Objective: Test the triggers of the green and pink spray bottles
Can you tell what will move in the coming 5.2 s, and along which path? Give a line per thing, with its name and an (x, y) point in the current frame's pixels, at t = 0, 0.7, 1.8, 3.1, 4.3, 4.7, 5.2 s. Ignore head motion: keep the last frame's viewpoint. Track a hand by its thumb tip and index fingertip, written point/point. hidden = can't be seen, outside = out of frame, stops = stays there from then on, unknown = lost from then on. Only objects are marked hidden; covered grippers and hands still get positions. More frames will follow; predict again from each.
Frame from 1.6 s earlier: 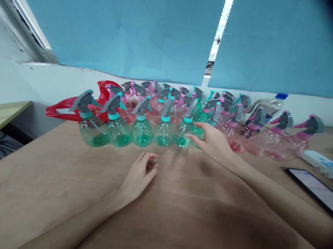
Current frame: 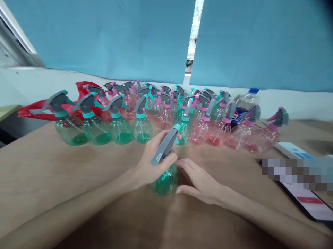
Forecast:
green spray bottle with grey and teal trigger: (165, 166) (161, 152) (163, 147) stops
left hand: (173, 152)/(179, 141) (168, 143)/(173, 136) (171, 146)/(180, 121) (173, 144)/(180, 129) (172, 146)/(181, 122) stops
right hand: (174, 190)/(172, 165) (180, 177)/(175, 157) (180, 175)/(175, 157) (182, 167)/(176, 162) (182, 171)/(177, 154) (182, 169)/(176, 158) (183, 165)/(177, 160)

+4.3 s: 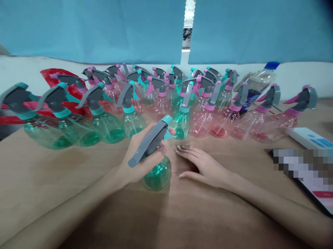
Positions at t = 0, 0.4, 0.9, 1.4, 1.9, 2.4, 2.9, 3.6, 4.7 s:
left hand: (168, 152)/(177, 118) (169, 150)/(178, 119) (169, 151)/(178, 120) (166, 154)/(179, 134) (163, 155)/(174, 144) (166, 153)/(178, 124) (170, 154)/(180, 117) (170, 155)/(181, 121) (167, 153)/(175, 146)
right hand: (182, 172)/(176, 153) (182, 170)/(175, 157) (184, 165)/(176, 158) stops

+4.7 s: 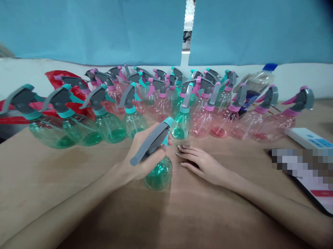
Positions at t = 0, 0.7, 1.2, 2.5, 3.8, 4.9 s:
left hand: (168, 152)/(175, 145) (168, 151)/(179, 128) (168, 154)/(180, 129) (168, 153)/(175, 148) (167, 153)/(179, 131) (165, 153)/(175, 146)

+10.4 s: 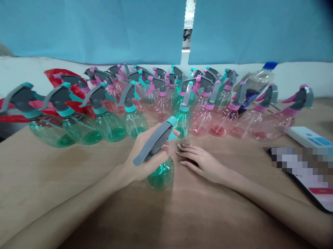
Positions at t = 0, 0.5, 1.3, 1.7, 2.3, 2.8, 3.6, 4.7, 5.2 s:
green spray bottle with grey and teal trigger: (159, 158) (160, 157) (160, 157) (160, 157) (160, 157) (161, 140) (157, 116) stops
green spray bottle with grey and teal trigger: (183, 116) (183, 116) (183, 116) (183, 116) (183, 116) (183, 116) (183, 116) (187, 122) (194, 155)
left hand: (171, 155)/(186, 127) (171, 154)/(185, 123) (173, 154)/(185, 120) (174, 152)/(185, 120) (169, 149)/(181, 130) (167, 123)/(169, 121) (147, 164)/(151, 155) (172, 138)/(172, 136) (201, 133)/(195, 116)
right hand: (183, 164)/(175, 156) (183, 164)/(176, 156) (183, 164)/(175, 157) (183, 164)/(176, 157) (183, 164)/(176, 157) (166, 164)/(168, 137) (151, 127)/(162, 111) (174, 126)/(186, 115) (167, 168)/(181, 135)

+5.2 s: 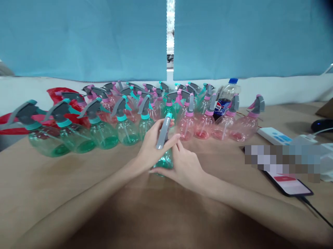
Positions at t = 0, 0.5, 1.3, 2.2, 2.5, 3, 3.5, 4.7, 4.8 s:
green spray bottle with grey and teal trigger: (164, 148) (152, 154) stops
left hand: (178, 135)/(173, 122) (159, 143)/(165, 133) (160, 144)/(164, 141) (161, 143)/(166, 137) (162, 144)/(164, 139) (160, 147)/(165, 135) (158, 148)/(166, 135) (160, 150)/(166, 139) (160, 150)/(169, 136)
right hand: (153, 167)/(166, 139) (174, 176)/(171, 150) (178, 171)/(174, 150) (179, 167)/(175, 150) stops

